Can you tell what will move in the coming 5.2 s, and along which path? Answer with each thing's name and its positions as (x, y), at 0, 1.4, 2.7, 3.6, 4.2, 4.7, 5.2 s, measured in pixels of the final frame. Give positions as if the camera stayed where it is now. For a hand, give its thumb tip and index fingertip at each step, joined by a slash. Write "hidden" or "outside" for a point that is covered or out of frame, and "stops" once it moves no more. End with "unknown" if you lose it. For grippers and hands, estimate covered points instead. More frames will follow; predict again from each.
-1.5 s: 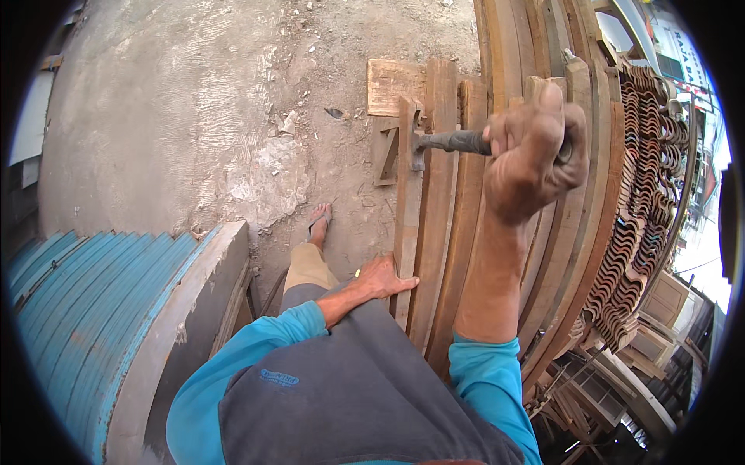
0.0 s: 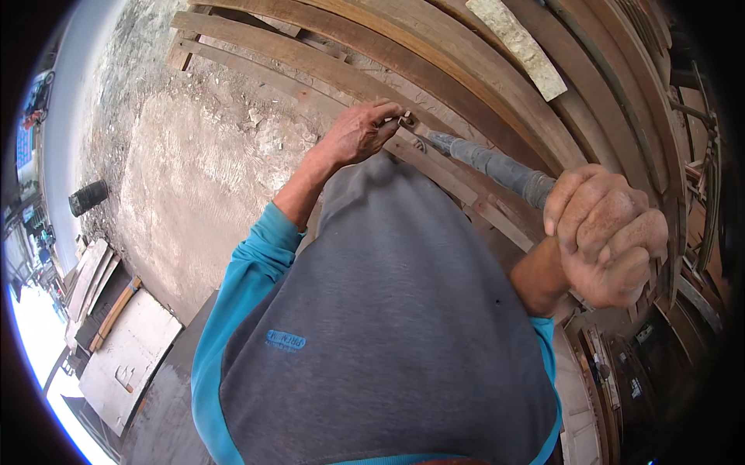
claw hammer with wrapped grey handle: (489, 163) (589, 265) (556, 215) (533, 241) (539, 271) (536, 259) (532, 249)
chisel with yellow handle: hidden (404, 216) (407, 197) (453, 171) (504, 171) (502, 175) (509, 178)
left hand: (393, 122)/(403, 108) (439, 172)/(424, 177) (427, 152)/(420, 158) (467, 168)/(461, 152) (520, 171)/(518, 168) (515, 195)/(509, 174) (520, 199)/(516, 175)
right hand: (627, 276)/(608, 257) (618, 245)/(602, 248) (590, 261)/(581, 242) (500, 272)/(502, 270) (504, 274)/(500, 278) (507, 268)/(503, 271) (506, 262)/(500, 268)

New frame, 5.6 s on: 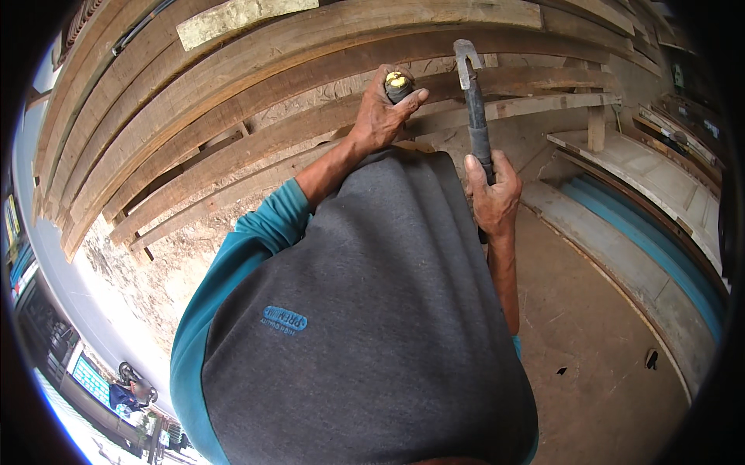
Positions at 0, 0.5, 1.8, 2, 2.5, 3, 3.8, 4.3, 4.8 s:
claw hammer with wrapped grey handle: (477, 120) (562, 137) (469, 147) (627, 193) (637, 187) (515, 163) (485, 165) (476, 176) (471, 170)
chisel with yellow handle: (398, 86) (412, 103) (425, 114) (417, 108) (420, 111) (420, 112) (430, 87) (365, 121) (375, 90)
left hand: (427, 94)/(410, 84) (440, 120)/(427, 108) (443, 128)/(428, 118) (439, 129)/(425, 117) (442, 126)/(428, 115) (433, 142)/(428, 125) (445, 96)/(434, 102) (391, 127)/(390, 119) (401, 95)/(395, 92)
right hand: (468, 157)/(473, 166) (509, 164)/(520, 153) (476, 192)/(492, 187) (573, 211)/(570, 213) (584, 211)/(578, 209) (493, 197)/(503, 200) (470, 192)/(476, 197) (464, 206)/(474, 212) (461, 203)/(468, 209)

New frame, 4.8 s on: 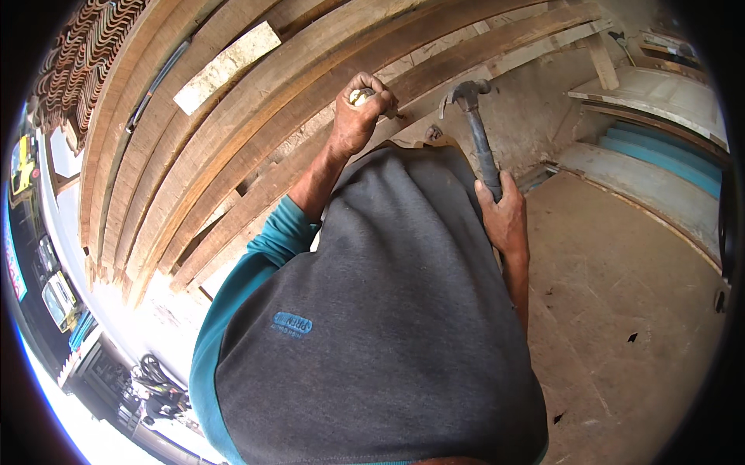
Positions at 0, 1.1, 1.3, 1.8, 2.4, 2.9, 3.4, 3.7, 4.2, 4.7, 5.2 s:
claw hammer with wrapped grey handle: (482, 145) (433, 129) (591, 88) (714, 175) (651, 257) (557, 117) (520, 127) (528, 86) outside outside outside
chisel with yellow handle: (363, 99) (392, 115) (399, 107) (409, 105) (416, 106) (411, 124) (426, 116) (393, 99) (443, 92) (212, 82) (140, 116)
left hand: (388, 95)/(382, 94) (415, 121)/(411, 107) (423, 118)/(415, 111) (430, 115)/(426, 107) (434, 118)/(435, 103) (436, 136)/(424, 112) (439, 115)/(429, 111) (416, 98)/(410, 95) (450, 101)/(435, 90) (217, 66)/(199, 64) (170, 85)/(170, 76)
right hand: (480, 181)/(492, 186) (470, 159)/(484, 146) (506, 139)/(526, 130) (603, 134)/(592, 138) (593, 202)/(586, 173) (537, 146)/(543, 155) (514, 155)/(522, 165) (530, 117)/(539, 121) outside outside outside

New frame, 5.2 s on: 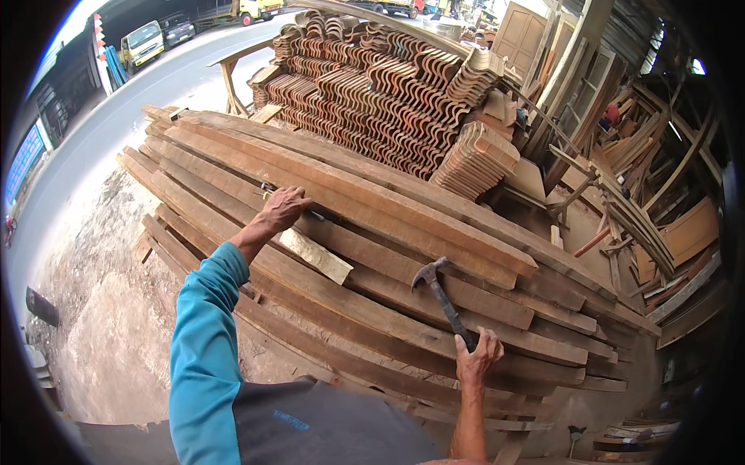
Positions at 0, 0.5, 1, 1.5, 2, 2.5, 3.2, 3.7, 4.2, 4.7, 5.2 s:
chisel with yellow handle: (276, 220) (243, 176) (277, 329) (310, 349) (307, 364) (306, 377) hidden hidden hidden hidden hidden
long dark metal pincers: (297, 205) (264, 188) (325, 346) (356, 372) (336, 381) (330, 373) (296, 353) (286, 346) (329, 358) (283, 347) (307, 348)
left hand: (299, 209)/(305, 206) (257, 170)/(256, 162) (297, 321)/(295, 315) (330, 341)/(323, 332) (322, 360)/(315, 352) (325, 375)/(314, 367) (336, 368)/(312, 351) (325, 362)/(296, 344) (346, 370)/(327, 353) (330, 362)/(320, 347) (341, 367)/(324, 352)
right hand: (458, 340)/(481, 328) (431, 338)/(451, 327) (399, 349)/(383, 333) (404, 361)/(396, 364) (355, 377)/(357, 376) (310, 375)/(306, 367) (274, 359)/(292, 361) (269, 350)/(282, 351) (308, 365)/(311, 364) (259, 344)/(278, 350) (285, 352)/(288, 355)

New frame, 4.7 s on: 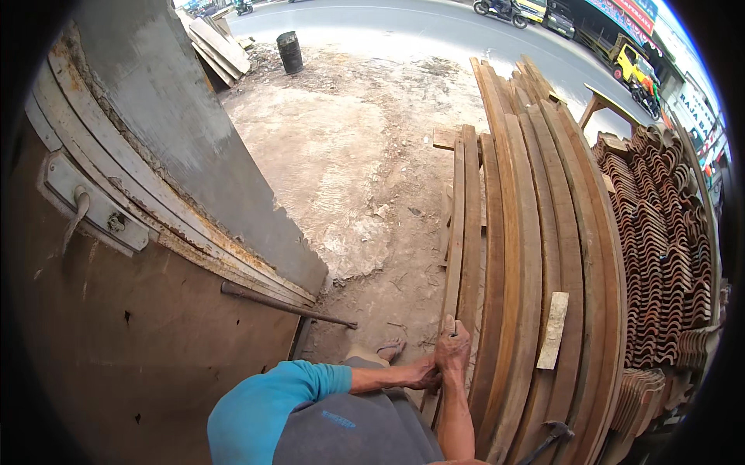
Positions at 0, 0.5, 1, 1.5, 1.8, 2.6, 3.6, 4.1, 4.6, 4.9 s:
chisel with yellow handle: hidden hidden hidden hidden (397, 352) hidden (363, 425) (359, 416) (437, 414) hidden
long dark metal pincers: (452, 332) (463, 358) (446, 353) (458, 354) (465, 361) (389, 431) outside outside outside outside
left hand: (446, 376)/(455, 360) (446, 388)/(455, 368) (427, 385)/(441, 376) (414, 356)/(398, 340) (409, 367)/(415, 342) (393, 404)/(401, 398) (394, 442)/(396, 428) (411, 415)/(395, 408) (441, 428)/(447, 418) (462, 424)/(478, 422)
right hand: (451, 314)/(448, 330) (460, 345)/(452, 345) (451, 341)/(449, 344) (489, 315)/(473, 324) (492, 355)/(480, 345) (368, 441)/(394, 424) outside outside outside outside

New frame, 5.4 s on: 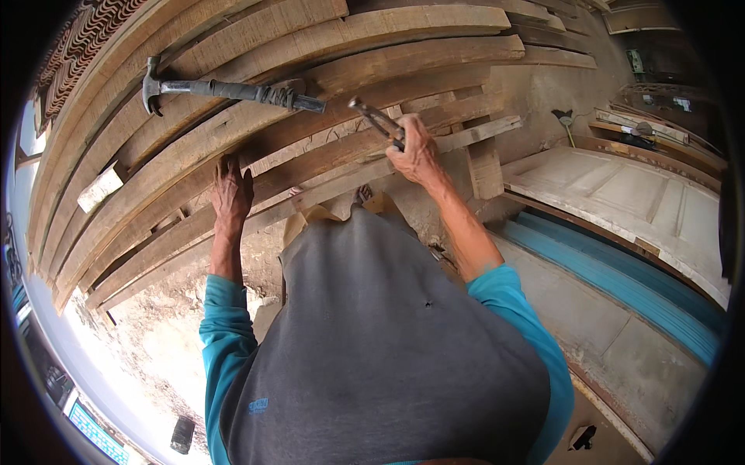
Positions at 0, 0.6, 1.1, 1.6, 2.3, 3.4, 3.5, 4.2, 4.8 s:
chisel with yellow handle: hidden hidden hidden hidden (243, 167) (267, 157) (269, 155) (272, 229) (279, 265)
long dark metal pincers: (380, 121) (495, 87) (493, 83) (492, 87) (485, 85) (495, 96) (495, 95) (513, 77) outside
left hand: (247, 169)/(238, 150) (284, 188)/(261, 168) (287, 185)/(265, 168) (274, 174)/(252, 167) (225, 153)/(233, 145) (262, 147)/(258, 142) (265, 141)/(261, 138) (243, 186)/(258, 184) (237, 230)/(253, 232)
right hand: (395, 143)/(403, 127) (487, 70)/(502, 76) (479, 69)/(484, 74) (482, 73)/(485, 75) (479, 67)/(473, 67) (485, 75)/(481, 76) (486, 75)/(481, 76) (502, 48)/(507, 50) outside

